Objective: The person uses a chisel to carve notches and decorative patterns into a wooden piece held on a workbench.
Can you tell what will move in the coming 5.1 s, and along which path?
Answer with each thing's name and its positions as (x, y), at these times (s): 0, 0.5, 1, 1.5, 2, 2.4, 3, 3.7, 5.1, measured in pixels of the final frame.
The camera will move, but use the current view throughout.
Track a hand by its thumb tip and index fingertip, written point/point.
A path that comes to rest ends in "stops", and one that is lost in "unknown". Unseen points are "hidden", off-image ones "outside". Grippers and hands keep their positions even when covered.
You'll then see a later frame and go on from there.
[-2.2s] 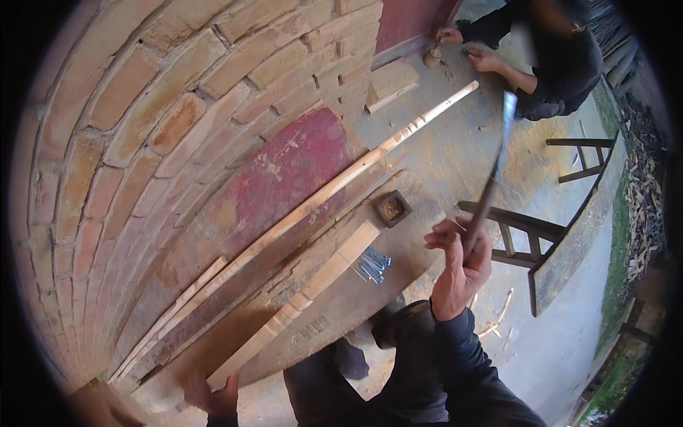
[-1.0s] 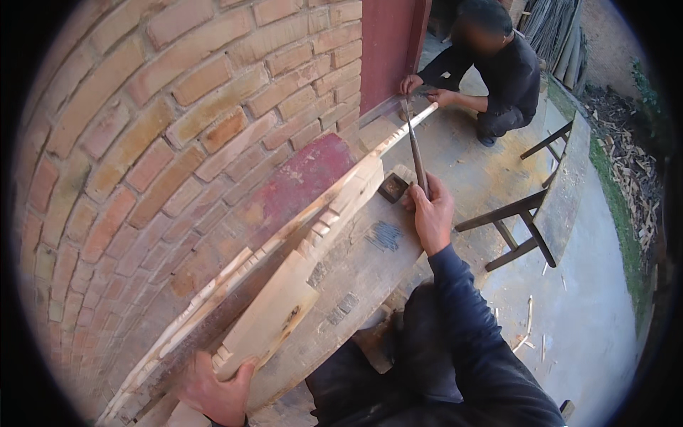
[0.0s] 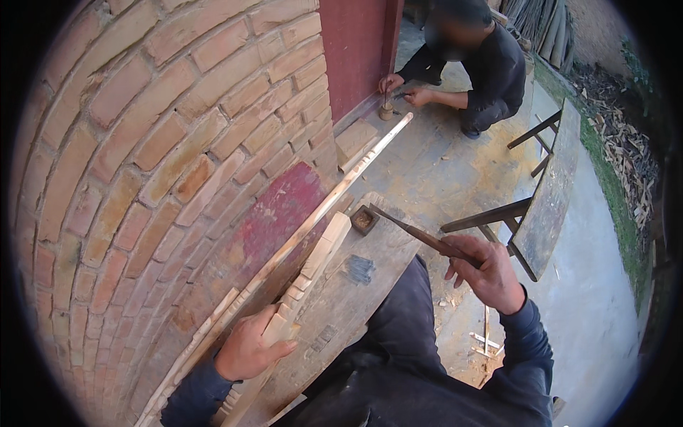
wooden-handled chisel: (435, 243) (424, 188) (377, 185) (390, 186) (393, 195) (413, 194) (435, 296) (424, 312) (388, 347)
notched wooden piece: (275, 331) (280, 345) (285, 358) (289, 352) (283, 355) (266, 345) (305, 347) (309, 352) (280, 348)
small dark square box: (364, 220) (362, 220) (333, 220) (356, 232) (362, 240) stops
left hand: (296, 345)/(288, 314) (291, 368)/(284, 336) (303, 368)/(296, 335) (303, 370)/(302, 334) (304, 359)/(299, 340) (285, 357)/(284, 343) (325, 364)/(308, 324) (333, 357)/(313, 321) (303, 345)/(281, 335)
right hand: (459, 263)/(446, 245) (429, 176)/(416, 173) (383, 167)/(378, 174) (348, 157)/(393, 193) (378, 181)/(388, 190) (395, 194)/(390, 198) (440, 284)/(420, 290) (420, 300)/(401, 308) (423, 366)/(363, 313)

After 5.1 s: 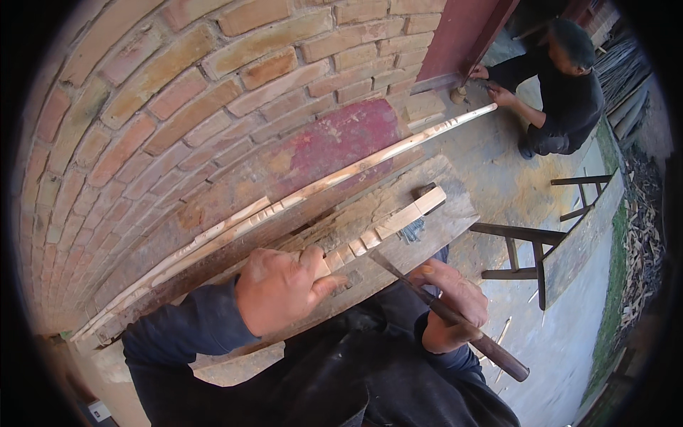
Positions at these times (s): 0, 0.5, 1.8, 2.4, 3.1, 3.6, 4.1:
wooden-handled chisel: (444, 312) (421, 326) (418, 317) (422, 312) (464, 264) (485, 217) (556, 199)
left hand: (330, 285)/(309, 266) (346, 277)/(323, 266) (360, 277)/(317, 262) (360, 276)/(317, 264) (368, 285)/(324, 270) (357, 287)/(323, 270) (329, 292)/(335, 257)
right hand: (478, 341)/(424, 268) (402, 326)/(403, 301) (398, 308)/(390, 284) (401, 302)/(390, 284) (423, 262)/(402, 260) (458, 216)/(420, 234) (571, 187)/(528, 166)

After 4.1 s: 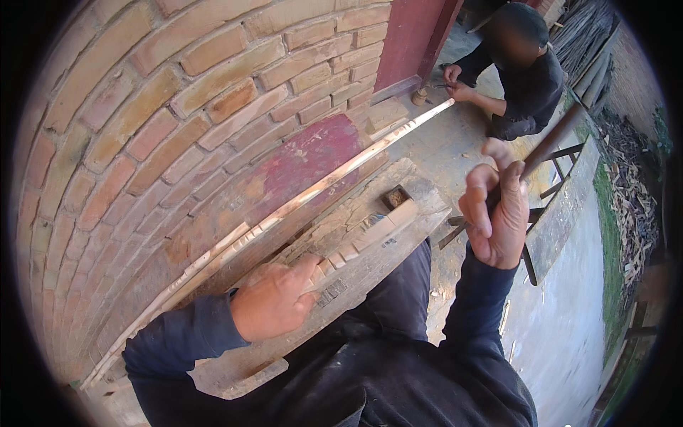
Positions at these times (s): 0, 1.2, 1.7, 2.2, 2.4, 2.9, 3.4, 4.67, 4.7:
wooden-handled chisel: (514, 176) (366, 145) (365, 148) (365, 143) (363, 142) (365, 139) (364, 139) stops
right hand: (527, 162)/(481, 152) (382, 104)/(350, 112) (379, 102)/(352, 123) (383, 97)/(359, 121) (381, 95)/(358, 121) (385, 94)/(358, 119) (382, 93)/(357, 119) (376, 92)/(352, 117) (374, 93)/(351, 118)

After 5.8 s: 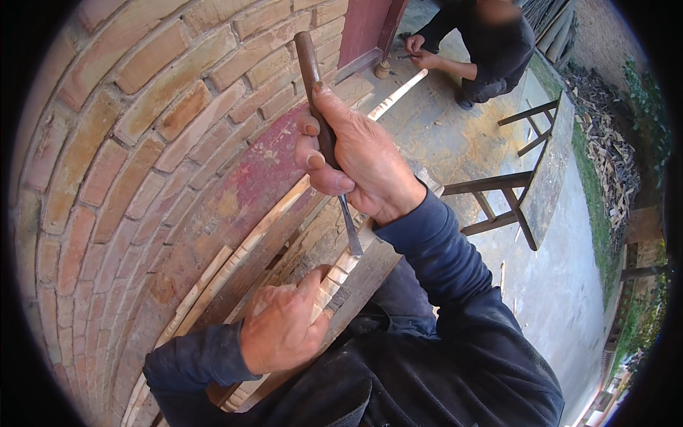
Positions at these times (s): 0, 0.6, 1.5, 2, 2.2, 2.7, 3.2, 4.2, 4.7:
wooden-handled chisel: (329, 146) (339, 142) (329, 147) (327, 146) (325, 146) (314, 150) (315, 170) (312, 148) (295, 183)
right hand: (327, 84)/(308, 128) (346, 78)/(323, 115) (338, 84)/(313, 122) (338, 85)/(313, 123) (334, 85)/(310, 122) (314, 86)/(295, 130) (307, 110)/(293, 156) (318, 83)/(295, 130) (285, 122)/(281, 171)

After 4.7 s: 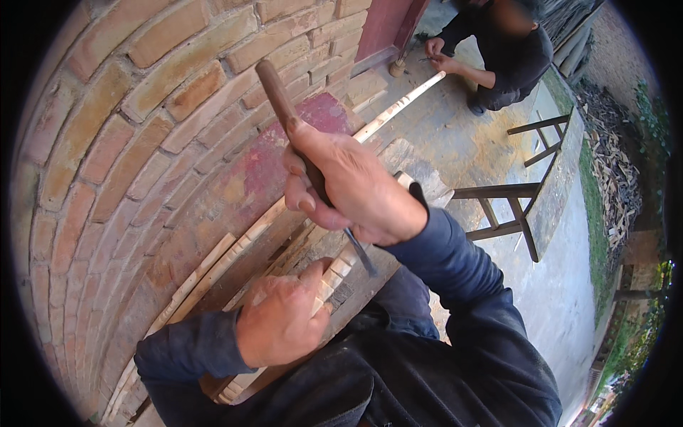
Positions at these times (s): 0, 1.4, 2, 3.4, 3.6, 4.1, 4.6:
wooden-handled chisel: (314, 171) (340, 148) (344, 145) (333, 149) (312, 174) (330, 144) (325, 153)
left hand: (326, 307)/(327, 263) (331, 307)/(328, 273) (323, 305)/(318, 285) stops
right hand: (309, 107)/(299, 157) (353, 83)/(324, 122) (364, 82)/(333, 116) (343, 83)/(314, 125) (313, 106)/(296, 157) (342, 78)/(314, 123) unknown

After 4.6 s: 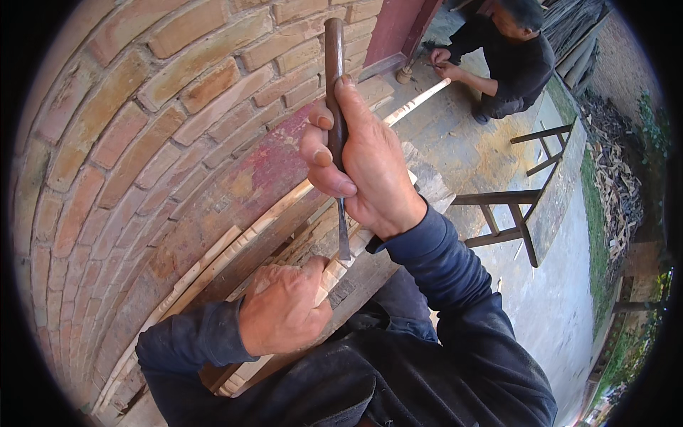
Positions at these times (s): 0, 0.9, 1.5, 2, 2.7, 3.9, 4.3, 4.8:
wooden-handled chisel: (333, 149) (323, 163) (340, 137) (407, 140) (422, 152) (371, 150) (367, 148) (378, 150)
left hand: (323, 298)/(318, 277) (322, 299)/(318, 276) (320, 296)/(317, 273) (322, 299)/(318, 277) (337, 309)/(336, 276) (325, 312)/(311, 293) (324, 312)/(309, 292) (325, 312)/(313, 287)

